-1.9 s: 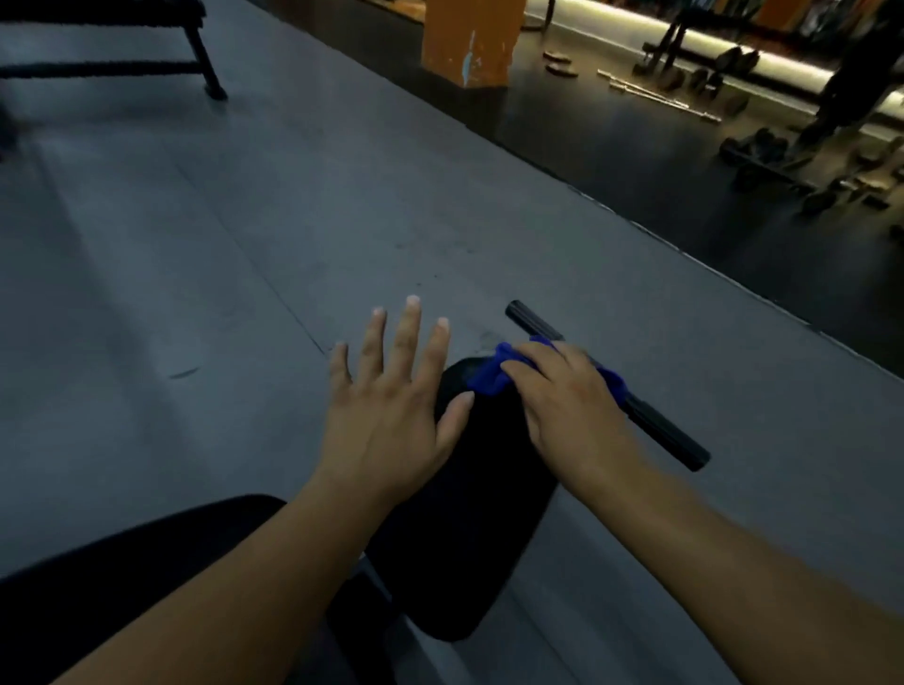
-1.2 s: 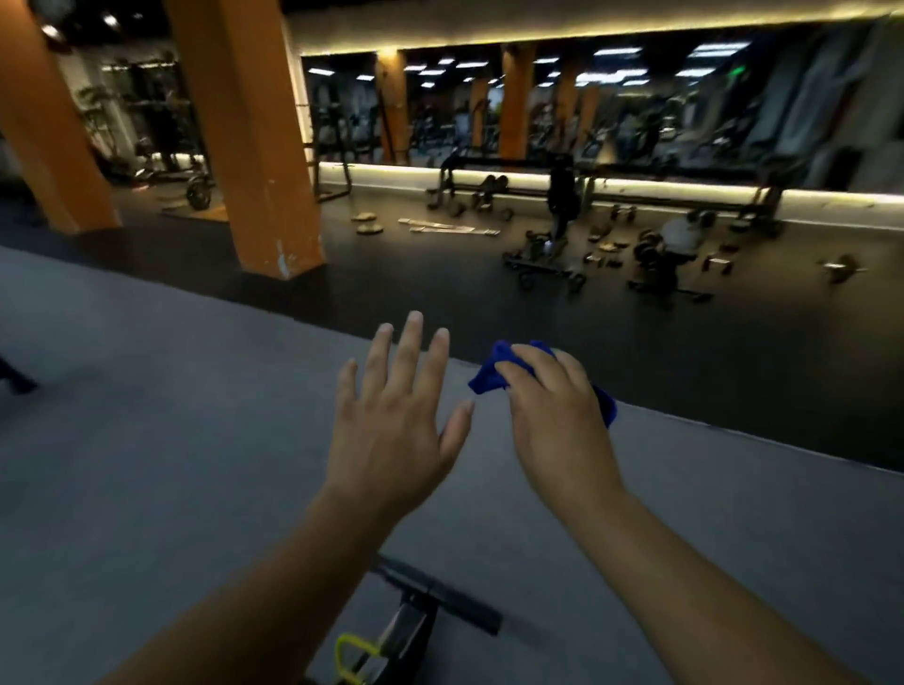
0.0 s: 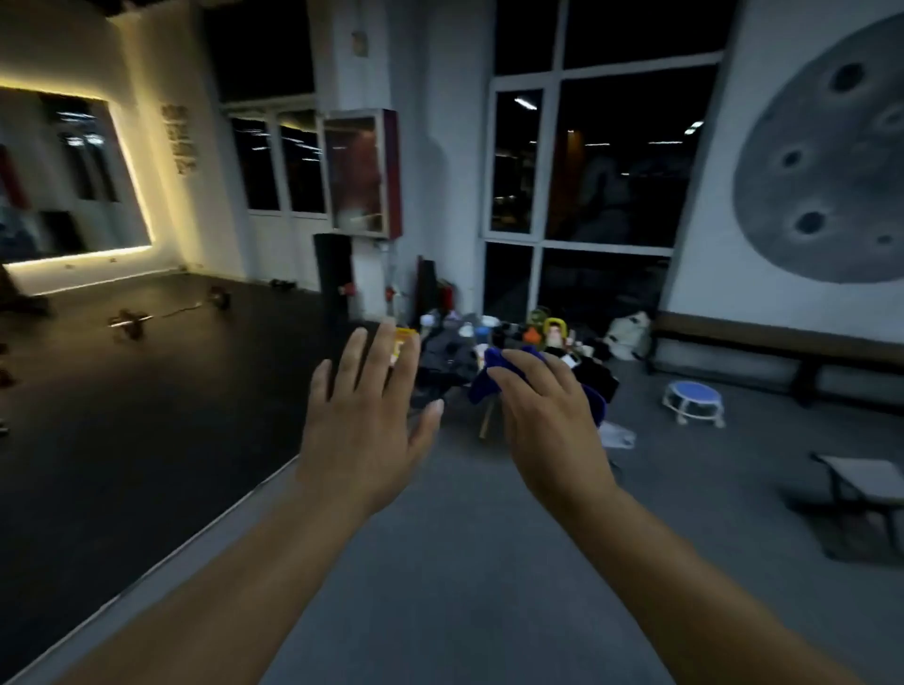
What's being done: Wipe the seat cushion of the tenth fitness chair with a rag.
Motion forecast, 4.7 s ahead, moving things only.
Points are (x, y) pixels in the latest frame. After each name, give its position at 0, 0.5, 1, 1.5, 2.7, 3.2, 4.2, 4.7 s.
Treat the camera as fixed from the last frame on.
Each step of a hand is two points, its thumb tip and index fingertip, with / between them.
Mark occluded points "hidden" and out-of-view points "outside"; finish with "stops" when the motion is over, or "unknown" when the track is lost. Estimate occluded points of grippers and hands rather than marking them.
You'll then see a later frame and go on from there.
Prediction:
blue rag: (508, 367) (624, 401) (774, 512) (742, 653) outside outside outside outside
left hand: (434, 403)/(406, 347) (552, 390)/(555, 347) (701, 464)/(723, 432) (695, 572)/(750, 571) outside outside outside outside
right hand: (511, 409)/(501, 372) (622, 433)/(618, 402) (757, 536)/(752, 509) (712, 658)/(736, 647) outside outside outside outside

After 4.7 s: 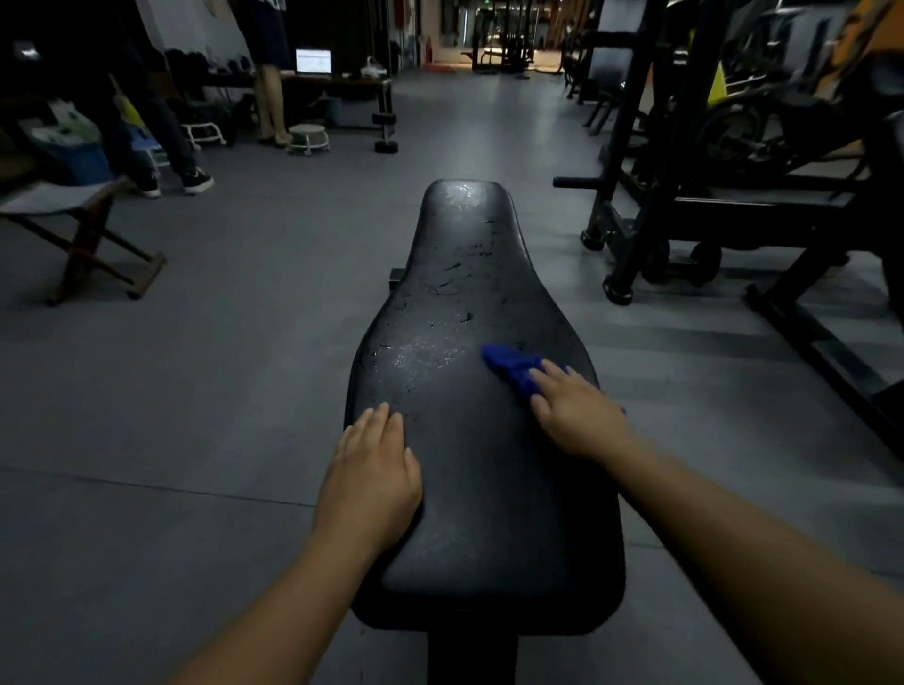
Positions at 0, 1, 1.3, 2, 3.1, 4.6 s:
blue rag: (523, 370) (426, 381) (453, 344) (411, 387) (423, 378) (520, 409)
left hand: (407, 445)/(395, 408) (382, 423)/(391, 369) (387, 373)/(399, 336) (393, 350)/(405, 328) (477, 400)/(466, 365) (468, 377)/(467, 345)
right hand: (535, 393)/(534, 372) (380, 422)/(362, 402) (404, 353)/(404, 329) (347, 419)/(343, 406) (513, 389)/(512, 374) (506, 420)/(505, 383)

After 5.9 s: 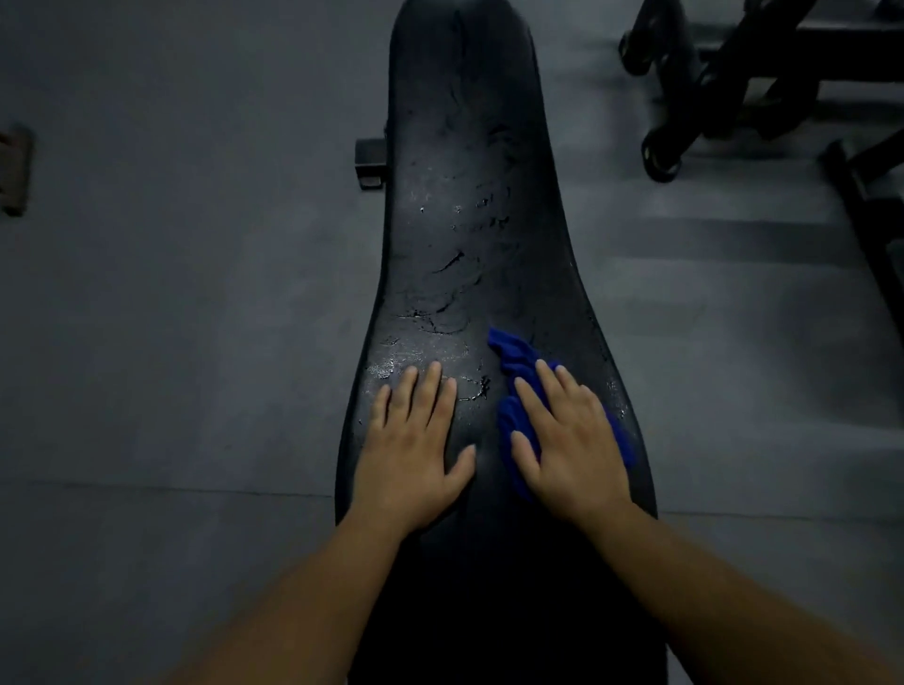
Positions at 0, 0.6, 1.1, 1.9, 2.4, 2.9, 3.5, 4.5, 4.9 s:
blue rag: (531, 388) (527, 383) (523, 381) (520, 353) (481, 362) (413, 402) (490, 356) (450, 304) (453, 300)
left hand: (470, 443)/(445, 378) (466, 448)/(443, 384) (468, 447)/(444, 383) (465, 449)/(444, 385) (450, 403)/(427, 349) (389, 420)/(390, 353) (402, 402)/(388, 362) (479, 339)/(463, 296) (482, 341)/(469, 290)
right hand: (516, 431)/(523, 379) (516, 430)/(519, 376) (517, 436)/(518, 380) (520, 373)/(519, 330) (483, 399)/(472, 351) (428, 435)/(407, 388) (484, 384)/(493, 337) (530, 317)/(539, 280) (523, 317)/(534, 276)

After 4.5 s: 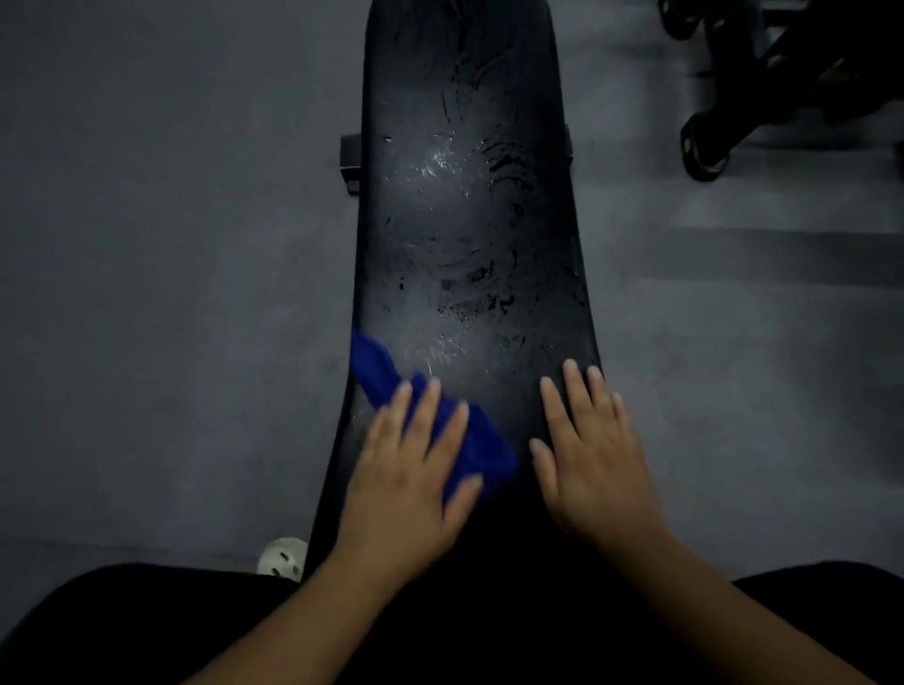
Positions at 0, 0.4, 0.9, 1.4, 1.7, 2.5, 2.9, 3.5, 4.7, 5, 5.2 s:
blue rag: (435, 417) (438, 417) (397, 414) (452, 441) (500, 390) (504, 274) (510, 279) (484, 295) (454, 301) (420, 324) (404, 217)
left hand: (470, 471)/(452, 405) (474, 481)/(460, 401) (418, 473)/(415, 399) (418, 387)/(407, 323) (426, 396)/(416, 343) (430, 372)/(419, 316) (429, 370)/(421, 315) (446, 334)/(431, 281) (445, 309)/(437, 254) (452, 386)/(450, 332) (439, 249)/(416, 208)
right hand: (537, 440)/(551, 381) (529, 440)/(545, 377) (532, 440)/(547, 378) (495, 417)/(500, 352) (515, 411)/(515, 366) (516, 319)/(518, 274) (505, 325)/(512, 277) (500, 346)/(489, 292) (510, 280)/(514, 237) (518, 292)/(524, 253) (516, 295)/(522, 252)

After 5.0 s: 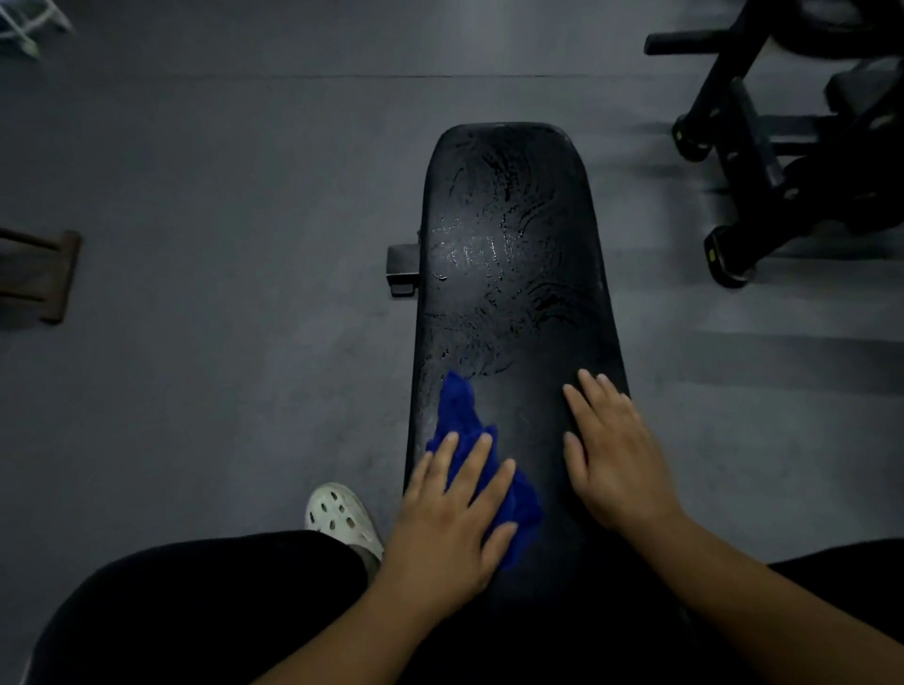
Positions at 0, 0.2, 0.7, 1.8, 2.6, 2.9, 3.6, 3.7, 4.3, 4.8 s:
blue rag: (475, 463) (459, 356) (497, 441) (497, 359) (493, 410) (551, 322) (537, 320) (537, 319) (560, 289) (537, 298)
left hand: (507, 530)/(502, 468) (491, 385)/(468, 342) (512, 510)/(523, 452) (522, 420)/(525, 374) (472, 411)/(472, 364) (501, 356)/(487, 315) (490, 355)/(483, 311) (486, 372)/(478, 324) (490, 342)/(482, 309) (490, 331)/(487, 297)
right hand: (570, 433)/(573, 389) (568, 433)/(571, 388) (566, 435)/(572, 390) (559, 438)/(548, 403) (484, 478)/(485, 417) (511, 366)/(528, 347) (518, 343)/(521, 302) (497, 370)/(502, 331) (538, 332)/(532, 307) (529, 348)/(519, 318)

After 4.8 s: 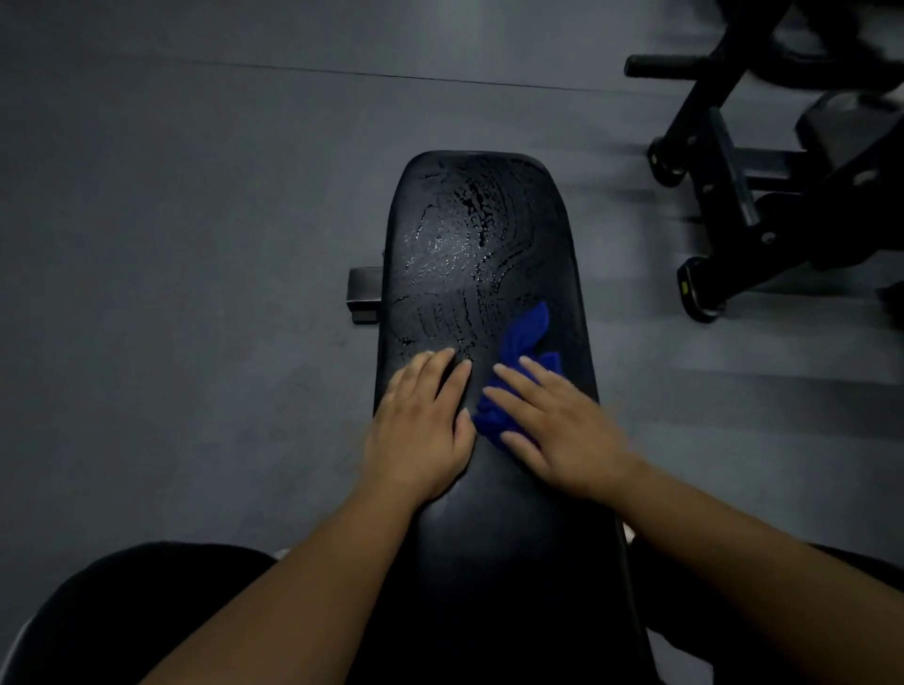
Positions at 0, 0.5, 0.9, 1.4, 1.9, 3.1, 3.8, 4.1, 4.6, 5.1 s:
blue rag: (514, 376) (512, 336) (484, 375) (455, 305) (456, 290) (490, 294) (516, 280) (509, 292) (480, 262) (478, 264)
left hand: (461, 410)/(458, 365) (462, 416)/(455, 374) (449, 400)/(430, 339) (491, 347)/(464, 306) (500, 341)/(487, 304) (455, 301)/(444, 267) (451, 314)/(443, 273) (449, 313)/(442, 272) (508, 282)/(488, 246) (488, 291)/(482, 264)
right hand: (504, 434)/(493, 391) (506, 368)/(494, 330) (483, 389)/(486, 324) (529, 365)/(519, 334) (531, 366)/(521, 335) (529, 284)/(529, 259) (509, 283)/(513, 251) (503, 306)/(496, 271) (510, 268)/(508, 251) (515, 273)/(508, 260)

